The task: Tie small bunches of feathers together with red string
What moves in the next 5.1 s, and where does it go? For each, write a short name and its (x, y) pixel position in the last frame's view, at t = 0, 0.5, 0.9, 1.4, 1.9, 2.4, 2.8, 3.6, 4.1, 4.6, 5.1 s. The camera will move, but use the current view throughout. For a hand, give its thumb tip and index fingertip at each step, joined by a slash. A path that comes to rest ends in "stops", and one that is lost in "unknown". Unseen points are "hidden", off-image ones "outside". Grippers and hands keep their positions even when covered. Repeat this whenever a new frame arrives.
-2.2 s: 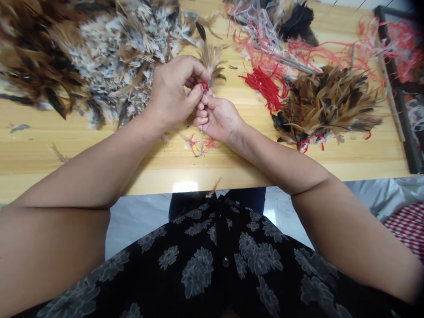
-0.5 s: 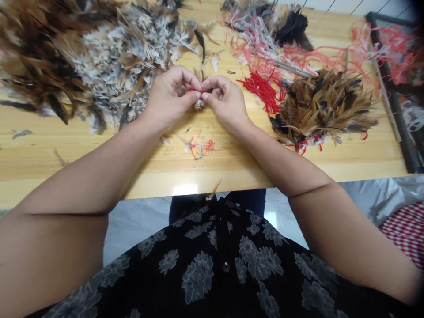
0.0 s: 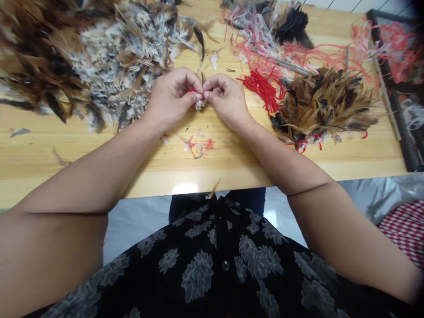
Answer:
brown feather bunch with red string: (201, 94) (203, 94) (201, 92) (202, 94) (202, 91) (202, 89) (201, 87) (205, 88) (203, 94) (204, 92) (203, 79)
right hand: (201, 92)/(204, 94) (201, 96)/(207, 98) (203, 90)/(206, 91) (201, 96)/(207, 98) (202, 89)/(209, 96) (219, 95)/(204, 96) (213, 95)/(204, 94) (201, 103)/(204, 111) (211, 100)/(204, 103) (213, 98)/(207, 106) (202, 100)/(197, 100)

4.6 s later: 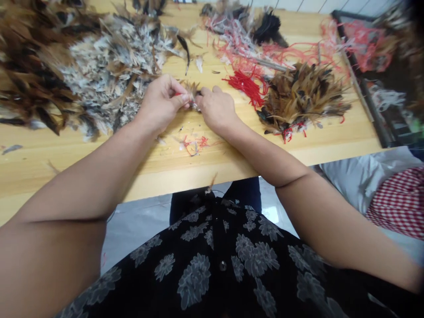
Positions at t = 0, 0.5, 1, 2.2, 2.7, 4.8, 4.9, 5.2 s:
brown feather bunch with red string: (193, 95) (191, 82) (184, 63) (184, 62) (185, 60) (309, 106) (308, 106) (305, 101)
left hand: (191, 99)/(179, 96) (194, 86)/(183, 101) (193, 88)/(177, 90) (195, 94)/(178, 92) (196, 91)/(179, 92) (182, 95)/(185, 90) (182, 95)/(185, 90) (181, 99)/(186, 93)
right hand: (202, 99)/(197, 108) (192, 101)/(187, 102) (170, 92)/(184, 96) (190, 92)/(189, 96) (174, 91)/(188, 95) (303, 130)/(291, 137) (303, 130)/(291, 137) (297, 127)/(291, 128)

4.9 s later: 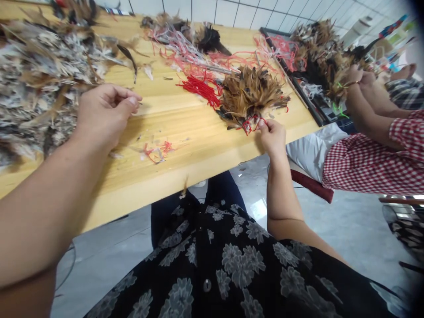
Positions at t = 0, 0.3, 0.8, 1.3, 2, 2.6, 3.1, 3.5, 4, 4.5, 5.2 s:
left hand: (134, 103)/(136, 97) (135, 107)/(139, 100) (136, 106)/(140, 100) (113, 96)/(118, 81) (119, 105)/(123, 92) (123, 105)/(127, 95) (126, 103)/(126, 97) outside (68, 101)/(57, 99) (81, 110)/(72, 107) (138, 106)/(117, 106)
right hand: (260, 122)/(253, 130) (255, 120)/(251, 123) (260, 126)/(268, 116) (265, 112)/(266, 98) (231, 110)/(241, 80) (239, 103)/(250, 80) (257, 92)/(285, 48) unknown

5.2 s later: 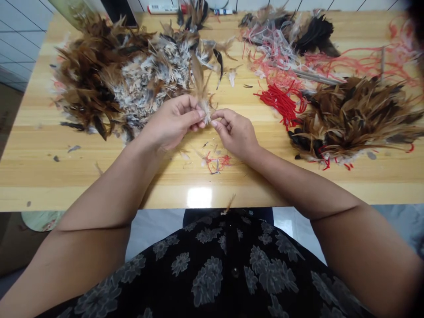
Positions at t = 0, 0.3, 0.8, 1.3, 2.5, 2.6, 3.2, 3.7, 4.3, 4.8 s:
small bunch of loose brown-grey feathers: (202, 95) (209, 106) (210, 108) (203, 103) (227, 79) (227, 80) (213, 100) (218, 99) (222, 95) (216, 99)
left hand: (212, 114)/(197, 114) (223, 116)/(207, 117) (228, 116)/(207, 118) (222, 108)/(198, 112) (207, 95)/(184, 94) (213, 99)/(190, 102) (216, 103)/(193, 106) (204, 99)/(190, 107) (206, 92)/(194, 105) (211, 103)/(197, 111)
right hand: (205, 120)/(205, 120) (198, 122)/(212, 130) (217, 118)/(214, 122) (201, 120)/(205, 118) (218, 93)/(225, 114) (216, 92)/(224, 115) (198, 106)/(216, 122) (200, 104)/(219, 122) (202, 101)/(223, 120) (199, 103)/(217, 123)

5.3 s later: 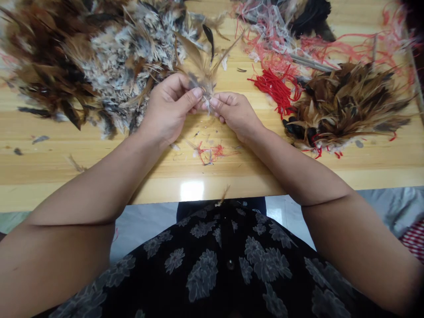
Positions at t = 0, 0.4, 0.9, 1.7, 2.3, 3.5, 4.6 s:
small bunch of loose brown-grey feathers: (205, 79) (218, 77) (184, 79) (199, 87) (239, 54) (215, 100) (225, 78)
thin brown feather: hidden hidden (214, 110) (220, 106) (225, 103) hidden hidden
left hand: (209, 83)/(188, 95) (195, 73)/(174, 89) (194, 76)/(175, 88) (214, 80)/(191, 93) (214, 106)/(208, 102) (217, 93)/(205, 97) (215, 95)/(214, 104)
right hand: (190, 87)/(206, 108) (193, 92)/(212, 104) (225, 109)/(225, 81) (186, 102)/(211, 109) (224, 67)/(230, 81) (221, 94)/(206, 97) (234, 90)/(222, 91)

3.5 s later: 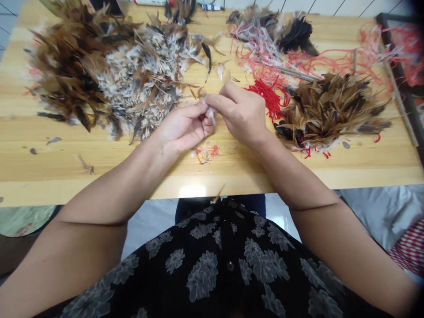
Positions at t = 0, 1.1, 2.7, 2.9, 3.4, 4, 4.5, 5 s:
small bunch of loose brown-grey feathers: (212, 106) (221, 86) (214, 105) (208, 100) (212, 107) (219, 77) (199, 93) (197, 93)
left hand: (214, 99)/(203, 103) (211, 101)/(210, 108) (213, 109)/(210, 106) (206, 95)/(196, 100) (218, 97)/(200, 108) (207, 90)/(196, 102) (215, 92)/(194, 108) (212, 92)/(191, 104)
right hand: (217, 100)/(204, 104) (228, 97)/(218, 98) (208, 114)/(202, 116) (214, 103)/(208, 102) (211, 105)/(209, 113) (222, 89)/(217, 100) (211, 98)/(205, 108) (189, 105)/(203, 116)

